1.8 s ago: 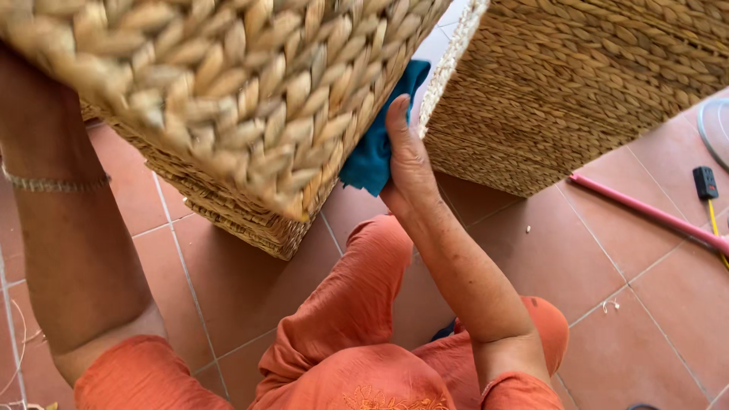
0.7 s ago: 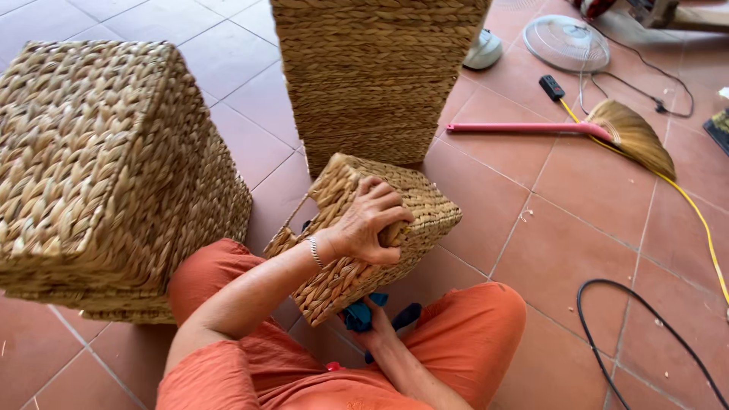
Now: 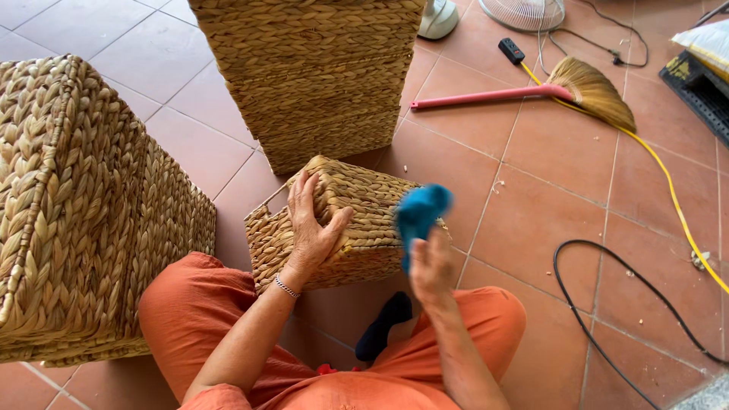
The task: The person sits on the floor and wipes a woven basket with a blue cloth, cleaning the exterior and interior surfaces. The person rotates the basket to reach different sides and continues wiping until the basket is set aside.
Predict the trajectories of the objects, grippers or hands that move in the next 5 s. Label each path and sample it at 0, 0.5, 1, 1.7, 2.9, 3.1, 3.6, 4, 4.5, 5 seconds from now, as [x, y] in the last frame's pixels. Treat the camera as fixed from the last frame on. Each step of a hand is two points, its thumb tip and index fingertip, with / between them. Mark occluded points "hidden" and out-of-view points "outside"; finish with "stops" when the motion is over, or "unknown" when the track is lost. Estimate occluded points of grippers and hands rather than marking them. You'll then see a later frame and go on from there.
small woven rectangular basket: [342, 225] [334, 237] [328, 240] [353, 243] [361, 247] stops
blue cloth: [419, 216] [437, 220] [348, 210] [337, 214] [373, 217] [302, 237] [425, 206] [314, 233] [382, 212] [408, 210]
left hand: [344, 209]/[321, 178] [287, 244]/[268, 201] [248, 255]/[234, 223] [277, 235]/[264, 214] [278, 241]/[275, 225] [271, 247]/[269, 234] [320, 286]/[279, 248] [318, 298]/[279, 258] [323, 293]/[279, 249] [322, 295]/[276, 250]
right hand: [411, 241]/[427, 219] [428, 221]/[442, 222] [346, 236]/[363, 221] [341, 237]/[358, 222] [365, 238]/[383, 229] [311, 261]/[326, 238] [409, 223]/[425, 216] [321, 259]/[334, 237] [372, 234]/[390, 220] [401, 228]/[418, 221]

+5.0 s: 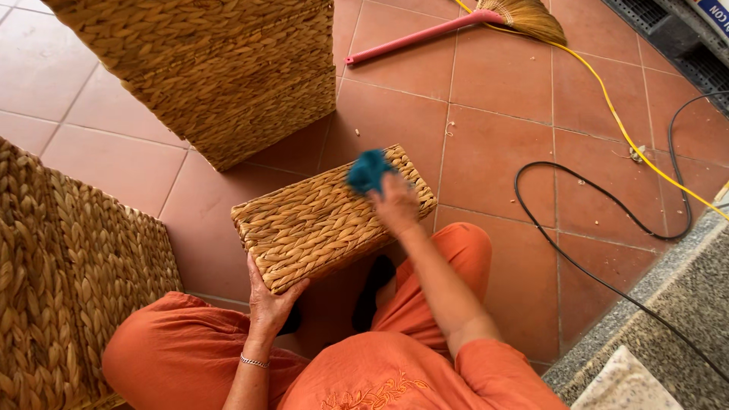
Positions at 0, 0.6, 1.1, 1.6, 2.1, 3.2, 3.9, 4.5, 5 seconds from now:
small woven rectangular basket: [333, 220] [329, 218] [330, 219] [329, 222] [332, 220] [302, 204] [302, 206] [301, 211] [304, 205]
blue cloth: [370, 173] [280, 230] [315, 205] [413, 166] [455, 171] [362, 181] [360, 176] [286, 182] [366, 176]
left hand: [306, 281]/[245, 250] [299, 286]/[246, 258] [304, 281]/[252, 255] [300, 287]/[249, 259] [289, 267]/[242, 239] [272, 194]/[241, 168] [259, 205]/[241, 180] [243, 212]/[226, 197] [254, 205]/[234, 190]
right hand: [367, 193]/[382, 182] [297, 254]/[304, 226] [319, 231]/[330, 216] [407, 183]/[420, 178] [457, 169]/[454, 163] [359, 193]/[370, 188] [359, 186]/[370, 181] [297, 202]/[306, 185] [365, 182]/[376, 182]

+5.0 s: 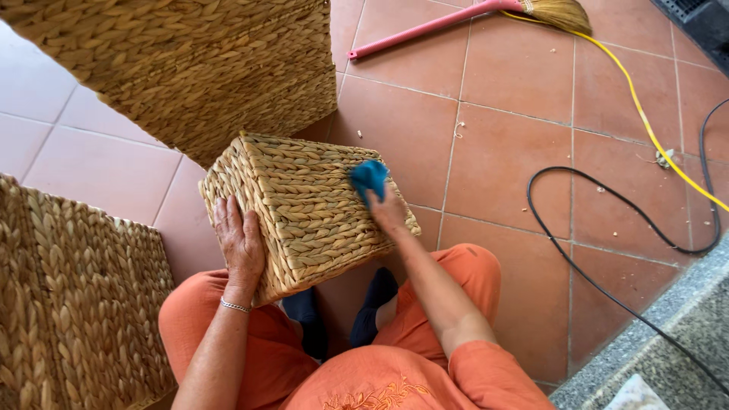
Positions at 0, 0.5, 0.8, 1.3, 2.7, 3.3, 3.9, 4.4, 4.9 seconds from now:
small woven rectangular basket: [302, 213] [302, 215] [303, 212] [300, 213] [306, 213] [307, 212] [306, 215] [311, 190] [365, 184]
blue cloth: [369, 180] [355, 165] [376, 178] [376, 180] [288, 198] [329, 183] [407, 188] [390, 208] [362, 219]
left hand: [249, 215]/[229, 198] [248, 220]/[228, 202] [250, 217]/[231, 200] [243, 222]/[224, 204] [247, 241]/[221, 225] [254, 241]/[227, 225] [256, 244]/[229, 228] [277, 199]/[261, 179] [335, 180]/[329, 164]
right hand: [368, 187]/[380, 187] [358, 178]/[368, 172] [372, 187]/[383, 186] [373, 194]/[384, 189] [305, 220]/[313, 202] [331, 207]/[343, 198] [399, 187]/[411, 183] [392, 201]/[395, 191] [366, 246]/[372, 216]

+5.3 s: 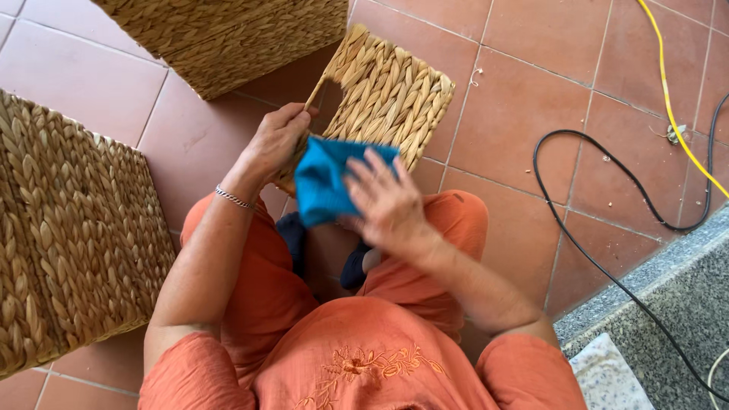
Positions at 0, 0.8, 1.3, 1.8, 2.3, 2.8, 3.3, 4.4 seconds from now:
small woven rectangular basket: [370, 120] [373, 120] [374, 131] [369, 144] [370, 141] [380, 126] [389, 128] [370, 136]
blue cloth: [336, 179] [338, 166] [336, 144] [401, 45] [387, 39] [337, 151] [341, 201] [426, 55]
left hand: [308, 112]/[315, 112] [324, 101]/[328, 94] [329, 105]/[332, 95] [322, 126]/[333, 128] [320, 129]/[334, 136] [316, 132]/[334, 142] [317, 127]/[336, 140] [308, 127]/[326, 139]
right hand: [346, 207]/[355, 168] [358, 174]/[362, 140] [343, 175]/[358, 132] [388, 84]/[407, 69] [380, 77]/[399, 58] [364, 168]/[367, 142] [365, 211]/[361, 190] [421, 75]/[454, 38]

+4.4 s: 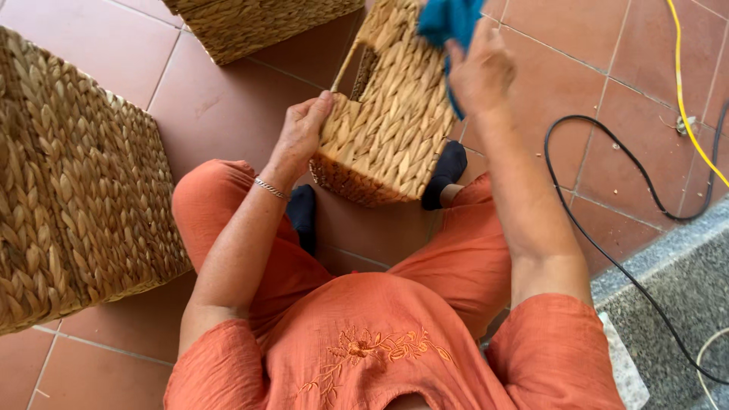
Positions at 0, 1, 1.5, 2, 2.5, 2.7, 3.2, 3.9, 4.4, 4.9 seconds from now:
small woven rectangular basket: [387, 108] [425, 111] [420, 126] [385, 143] [382, 137] [391, 142] [399, 145] [404, 151] [399, 156] [394, 162]
blue cloth: [450, 25] [528, 31] [553, 68] [517, 74] [441, 85] [447, 88] [366, 148] [342, 179] [403, 122] [477, 82]
left hand: [326, 96]/[343, 109] [364, 181]/[352, 156] [384, 150]/[358, 150] [393, 108]/[368, 120] [319, 119]/[307, 130] [318, 137]/[311, 146] [320, 135]/[317, 144] [308, 151]/[315, 164] [327, 161]/[325, 146] [334, 170]/[335, 163]
right hand: [444, 46]/[481, 9] [514, 48]/[538, 46] [541, 73]/[546, 69] [508, 86]/[521, 83] [436, 116]/[457, 89] [429, 116]/[455, 95] [388, 161]/[387, 143] [370, 191]/[359, 166] [392, 153]/[419, 123] [457, 96]/[487, 84]

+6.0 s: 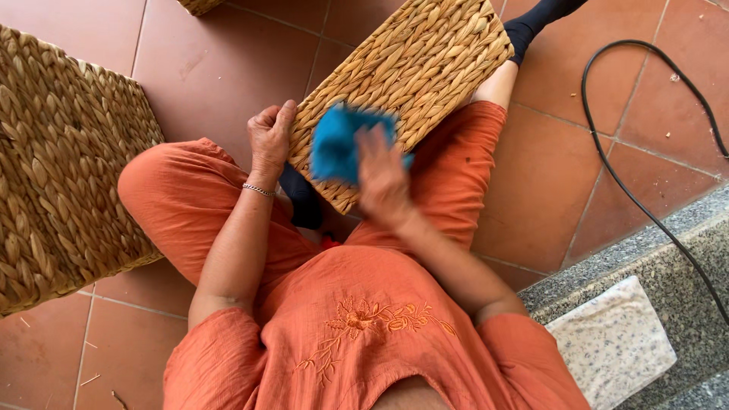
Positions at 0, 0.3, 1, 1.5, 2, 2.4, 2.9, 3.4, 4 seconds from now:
small woven rectangular basket: [399, 93] [406, 96] [418, 86] [419, 78] [418, 82] [416, 74] [413, 87] [412, 73] [416, 67]
blue cloth: [347, 142] [403, 83] [386, 75] [393, 106] [506, 1] [346, 132] outside [399, 83] [346, 147]
left hand: [293, 106]/[294, 127] [308, 115]/[308, 129] [335, 99]/[338, 108] [336, 88]/[338, 93] [349, 91]/[349, 97] [331, 85]/[323, 62] [346, 97]/[350, 103] [329, 86]/[330, 92] [326, 83]/[328, 86]
right hand: [363, 163]/[367, 132] [416, 110]/[431, 77] [407, 96]/[413, 61] [399, 135]/[418, 95] [482, 30]/outside [378, 148]/[365, 111] [473, 2]/outside [420, 98]/[425, 68] [367, 159]/[359, 128]

